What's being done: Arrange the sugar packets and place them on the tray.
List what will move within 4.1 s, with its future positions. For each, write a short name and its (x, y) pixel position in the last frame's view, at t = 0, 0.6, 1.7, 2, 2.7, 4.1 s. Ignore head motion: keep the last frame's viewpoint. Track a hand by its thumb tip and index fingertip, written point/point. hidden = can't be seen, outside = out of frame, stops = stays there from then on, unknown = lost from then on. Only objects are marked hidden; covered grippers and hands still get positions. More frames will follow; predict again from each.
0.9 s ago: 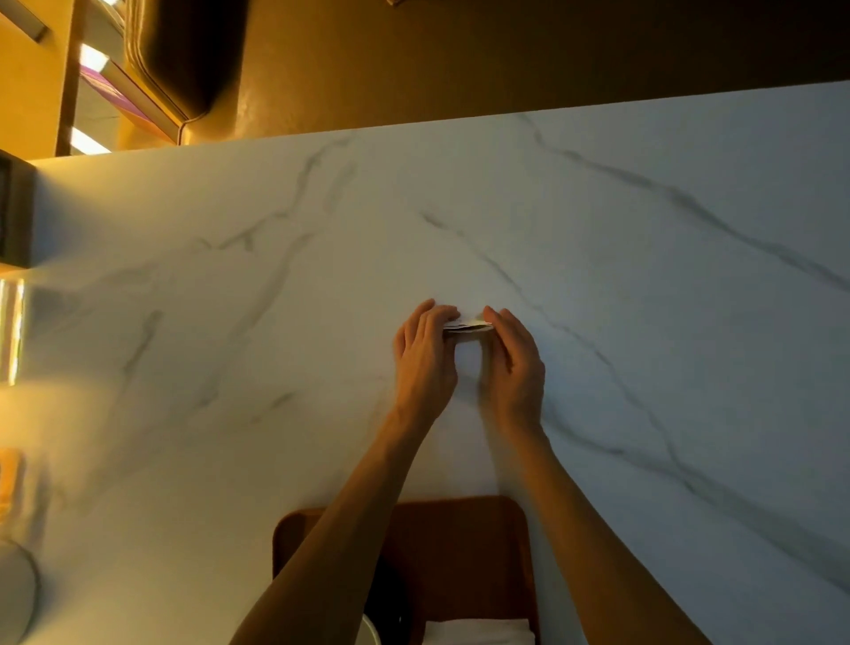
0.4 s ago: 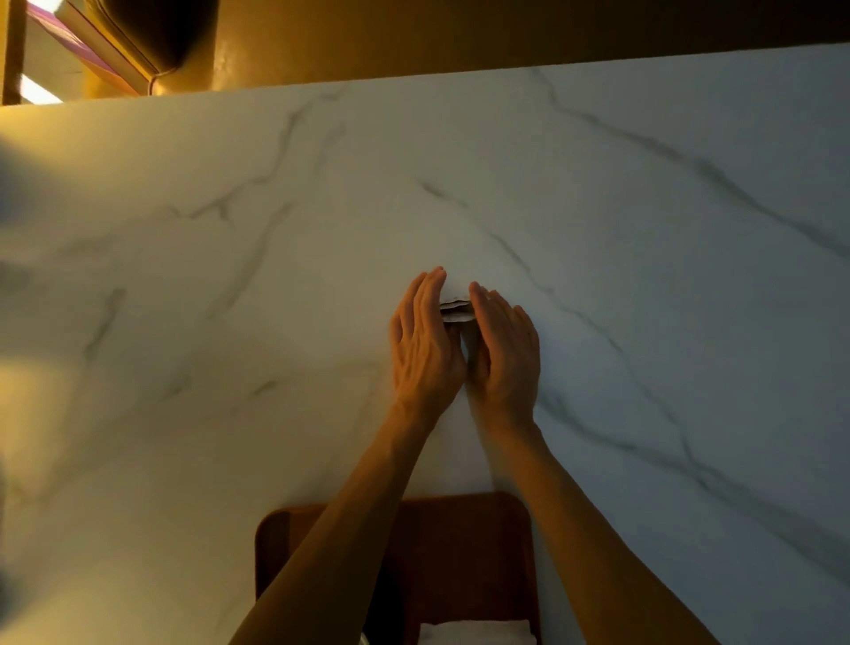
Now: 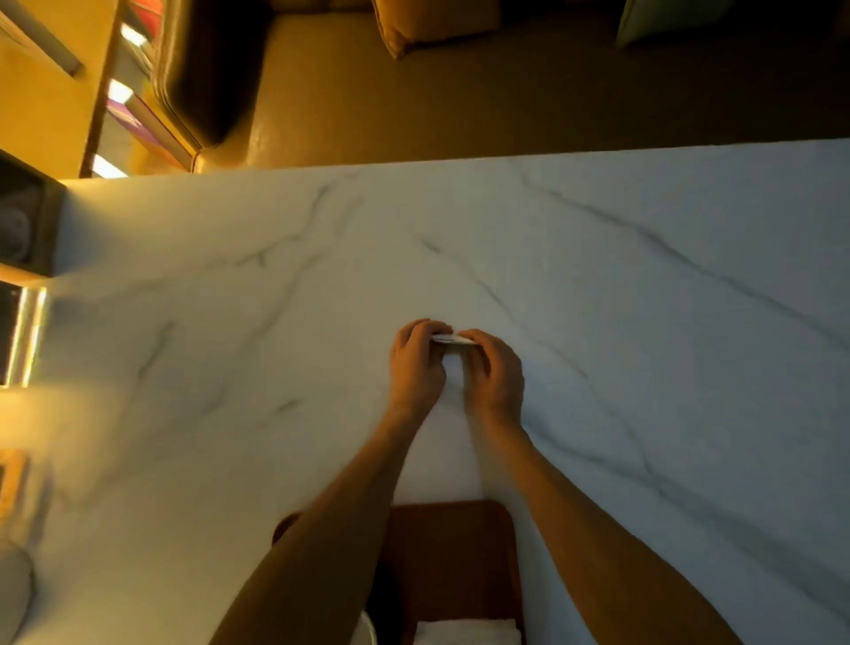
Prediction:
stack of brown and white sugar packets: (453, 340) (467, 546) (462, 559) (465, 567) (468, 556) (463, 569)
left hand: (436, 353)/(447, 334) (437, 535)/(452, 530) (434, 553)/(426, 547) (445, 572)/(454, 531) (443, 579)/(457, 536) outside/(448, 629)
right hand: (467, 342)/(465, 331) (492, 545)/(484, 514) (485, 548)/(486, 517) (471, 578)/(469, 538) (475, 574)/(470, 537) (513, 642)/(514, 623)

